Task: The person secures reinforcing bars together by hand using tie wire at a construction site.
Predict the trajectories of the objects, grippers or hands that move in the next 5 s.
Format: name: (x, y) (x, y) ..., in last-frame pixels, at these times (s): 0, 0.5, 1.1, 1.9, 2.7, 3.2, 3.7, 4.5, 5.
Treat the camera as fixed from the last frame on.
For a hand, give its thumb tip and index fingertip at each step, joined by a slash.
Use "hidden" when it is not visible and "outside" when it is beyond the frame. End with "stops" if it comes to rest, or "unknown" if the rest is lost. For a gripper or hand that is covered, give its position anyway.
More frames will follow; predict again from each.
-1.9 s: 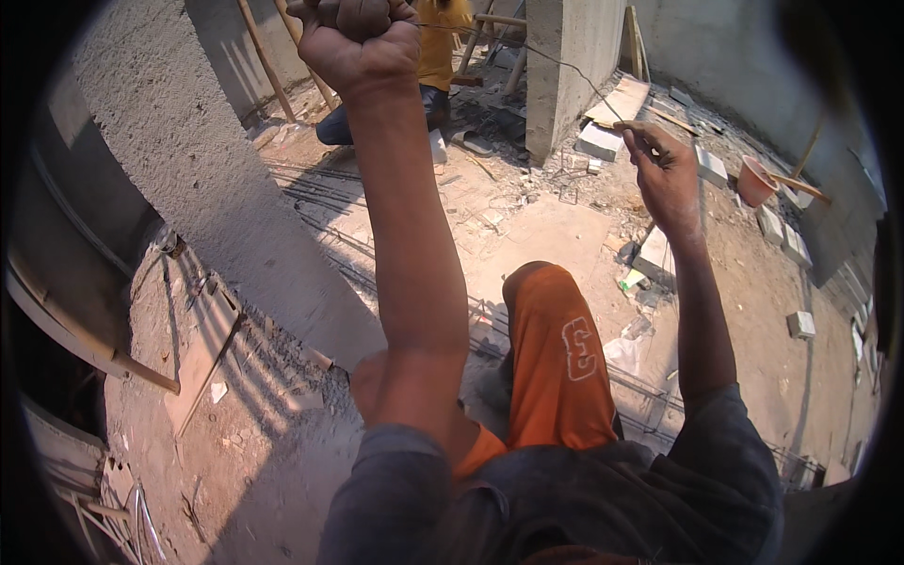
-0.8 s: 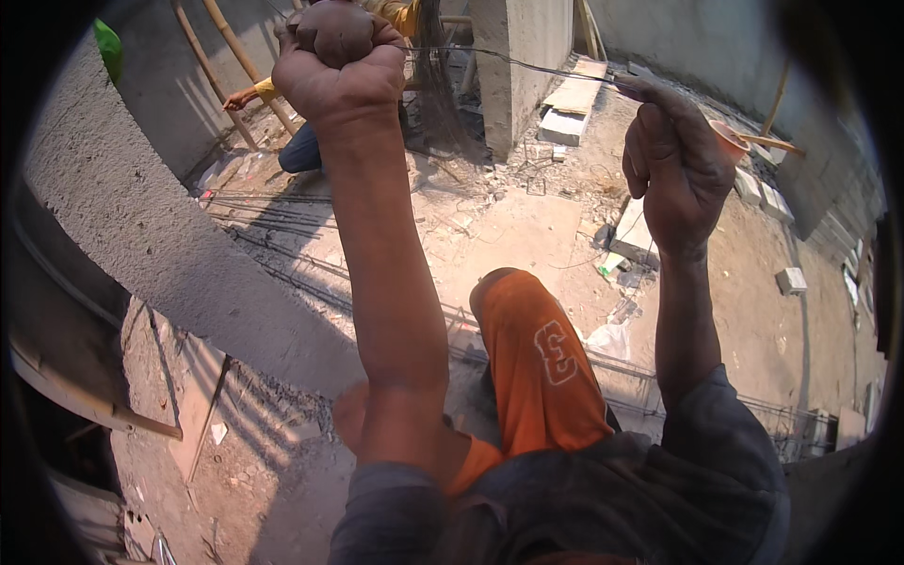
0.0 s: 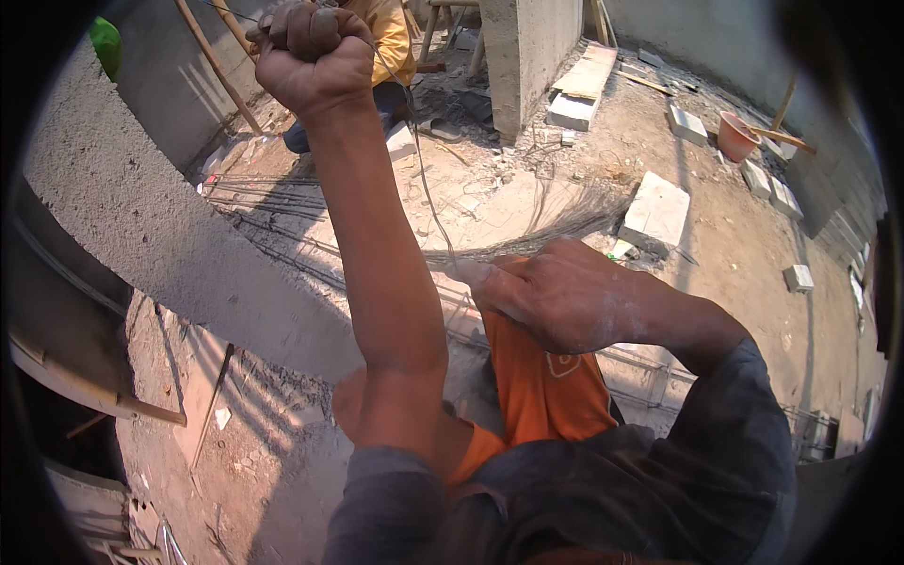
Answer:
twisted length of tie wire: (421, 162) (432, 162) (501, 103) (518, 134) (480, 68) (464, 39) (492, 77) (447, 174) (427, 183)
left hand: (260, 11)/(258, 32) (276, 13)/(273, 33) (264, 33)/(262, 56) outside (256, 22)/(258, 44) (266, 3)/(272, 30) (246, 30)/(252, 51) (280, 49)/(300, 63) (311, 128)/(318, 125)
right hand: (514, 270)/(489, 245) (529, 274)/(518, 257) (621, 205)/(603, 182) (569, 194)/(561, 176) (614, 129)/(616, 138) (629, 107)/(634, 110) (660, 168)/(661, 159) (579, 303)/(571, 301) (567, 233)/(536, 219)

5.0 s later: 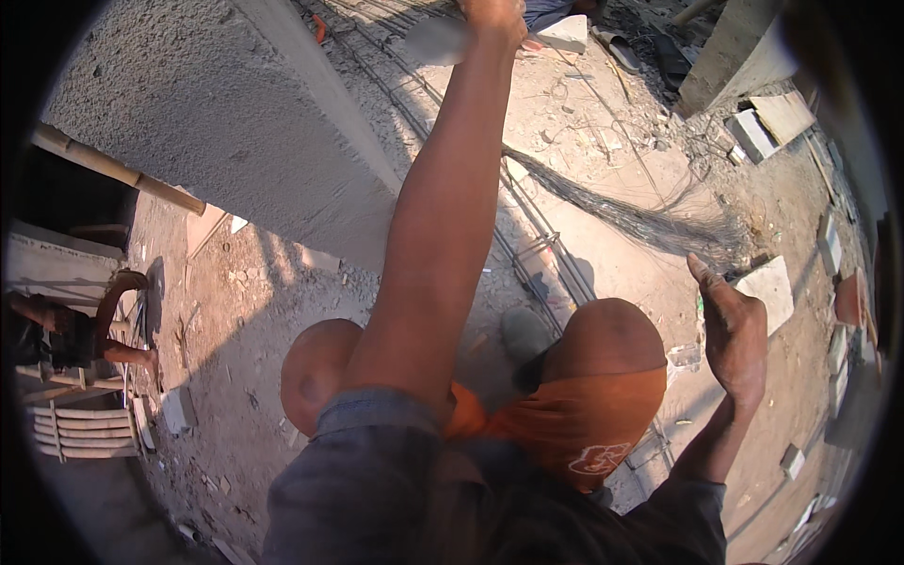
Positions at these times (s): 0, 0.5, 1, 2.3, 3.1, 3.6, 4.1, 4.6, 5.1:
twisted length of tie wire: (610, 113) (569, 152) (551, 169) hidden hidden hidden hidden hidden hidden
twisted length of tie wire: hidden hidden hidden (483, 101) (627, 98) (630, 122) (640, 141) (656, 139) (632, 147)
left hand: outside (415, 28)/(425, 29) (518, 143)/(518, 145) (529, 168)/(534, 172) (526, 9)/(549, 11) outside outside outside outside
right hand: (713, 299)/(699, 258) (600, 143)/(596, 128) (600, 187)/(600, 179) (554, 115)/(549, 108) (699, 224)/(699, 204) (697, 272)/(699, 265) (692, 305)/(690, 299) (726, 323)/(716, 308) (669, 363)/(674, 345)

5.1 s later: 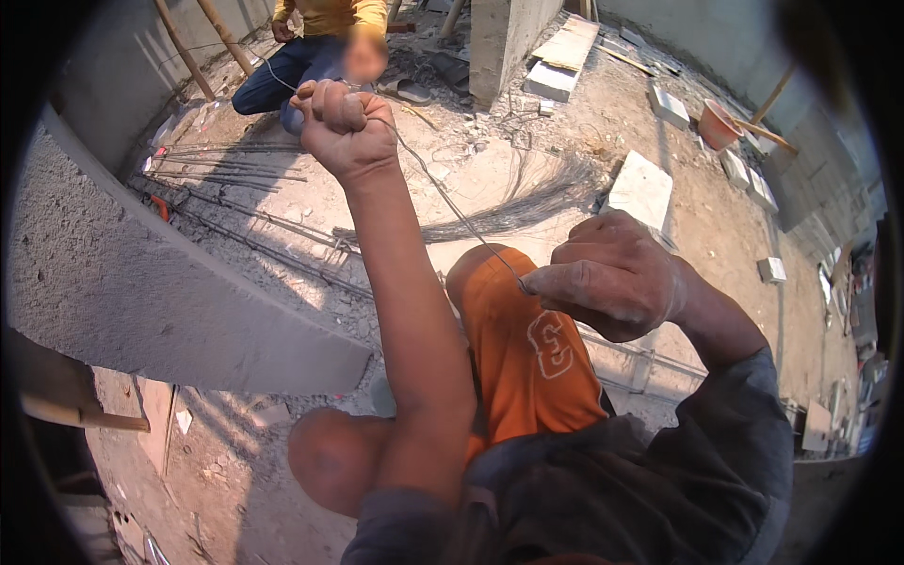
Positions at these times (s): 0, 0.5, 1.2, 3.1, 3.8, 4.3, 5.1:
twisted length of tie wire: (424, 167) (405, 173) (455, 137) (451, 162) (366, 257) (341, 274) hidden
left hand: (290, 91)/(295, 96) (271, 105)/(275, 109) (271, 105)/(273, 113) (313, 112)/(329, 108) (287, 216)/(296, 217) (326, 259)/(317, 266) (350, 299)/(340, 298)
right hand: (555, 282)/(542, 267) (591, 301)/(579, 280) (658, 200)/(646, 188) (628, 273)/(607, 253) (455, 281)/(436, 269) (347, 288)/(341, 285) (455, 240)/(451, 234)

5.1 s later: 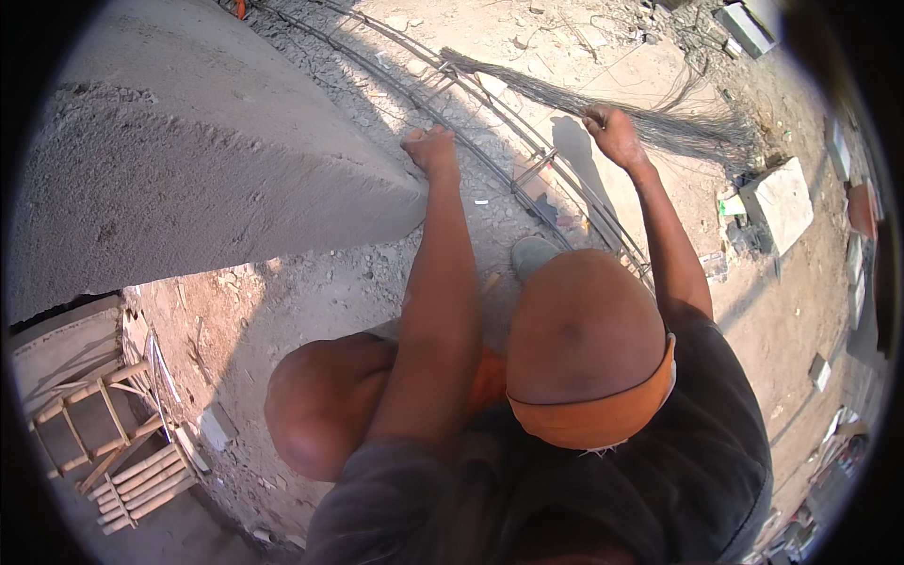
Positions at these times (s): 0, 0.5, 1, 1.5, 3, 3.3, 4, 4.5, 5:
left hand: (433, 133)/(421, 127) (448, 123)/(449, 121) (430, 96)/(442, 93) (402, 23)/(412, 22) (374, 27)/(350, 38) (419, 88)/(406, 92) (440, 112)/(421, 108) (447, 104)/(432, 98) (450, 96)/(438, 91)
right hand: (585, 120)/(583, 111) (543, 107)/(541, 108) (507, 145)/(507, 140) (666, 304)/(658, 292) (528, 170)/(519, 156) (448, 136)/(447, 135) (614, 102)/(609, 94) (597, 117)/(602, 111) (613, 105)/(609, 98)

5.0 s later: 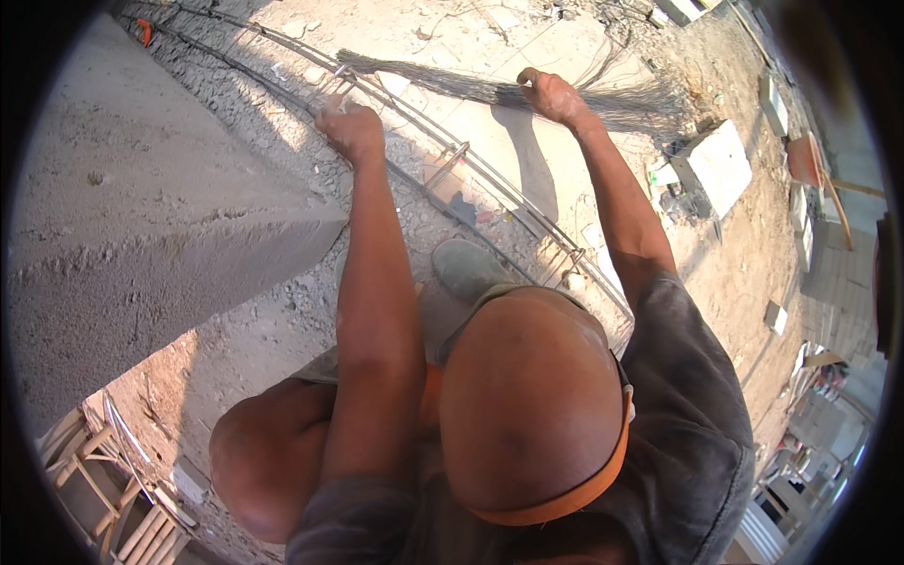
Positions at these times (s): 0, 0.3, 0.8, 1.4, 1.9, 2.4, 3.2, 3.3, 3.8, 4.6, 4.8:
thin strands of tie wire: hidden hidden hidden hidden hidden hidden (616, 118) (632, 126) (667, 98) (681, 95) (671, 58)
left hand: (349, 103)/(336, 99) (387, 92)/(374, 83) (383, 101)/(368, 92) (409, 86)/(404, 92) (455, 82)/(468, 76) (455, 84)/(465, 82) (440, 66)/(470, 57) (480, 59)/(504, 57) (586, 164)/(603, 149) (650, 178)/(641, 132) (727, 82)/(719, 80)
right hand: (528, 89)/(523, 81) (521, 87)/(520, 75) (523, 82)/(523, 82) (524, 78)/(521, 74) (595, 107)/(593, 107) (655, 109)/(648, 113) (703, 169)/(698, 180) (707, 160)/(703, 176) (732, 137)/(719, 137) (753, 108)/(739, 104) (731, 118)/(718, 122)

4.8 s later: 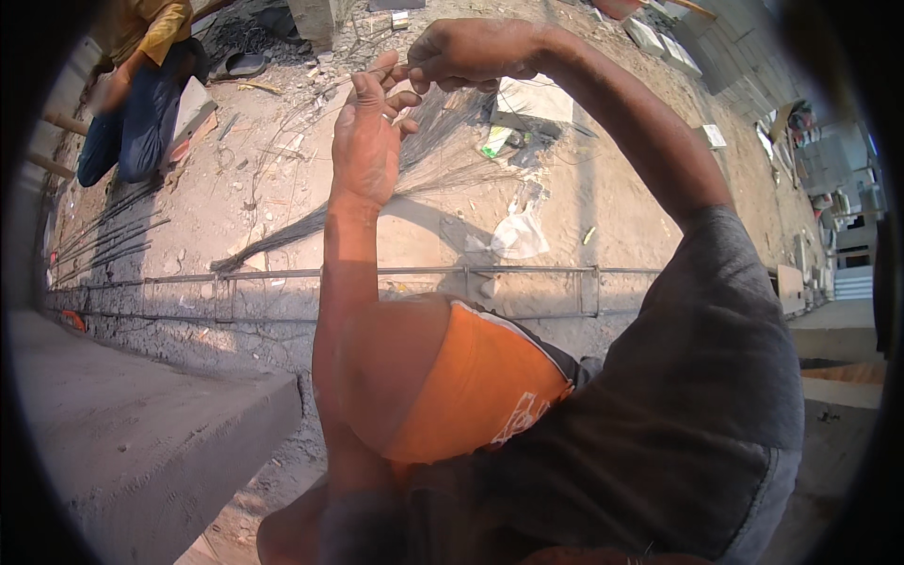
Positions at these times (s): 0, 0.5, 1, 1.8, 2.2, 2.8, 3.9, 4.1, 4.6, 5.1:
thin strands of tie wire: (332, 106) (333, 104) (339, 173) (347, 187) (368, 200) (396, 71) (315, 88) (308, 84) (128, 18) (58, 194)
left hand: (364, 75)/(394, 59) (341, 75)/(384, 67) (362, 127)/(379, 128) (273, 227)/(264, 234) (286, 251)/(264, 240) (252, 94)/(323, 102) outside outside unknown
right hand: (414, 82)/(422, 91) (502, 64)/(485, 71) (425, 144)/(416, 132) (450, 114)/(446, 118) (471, 137)/(459, 136) (561, 108)/(546, 77) outside unknown

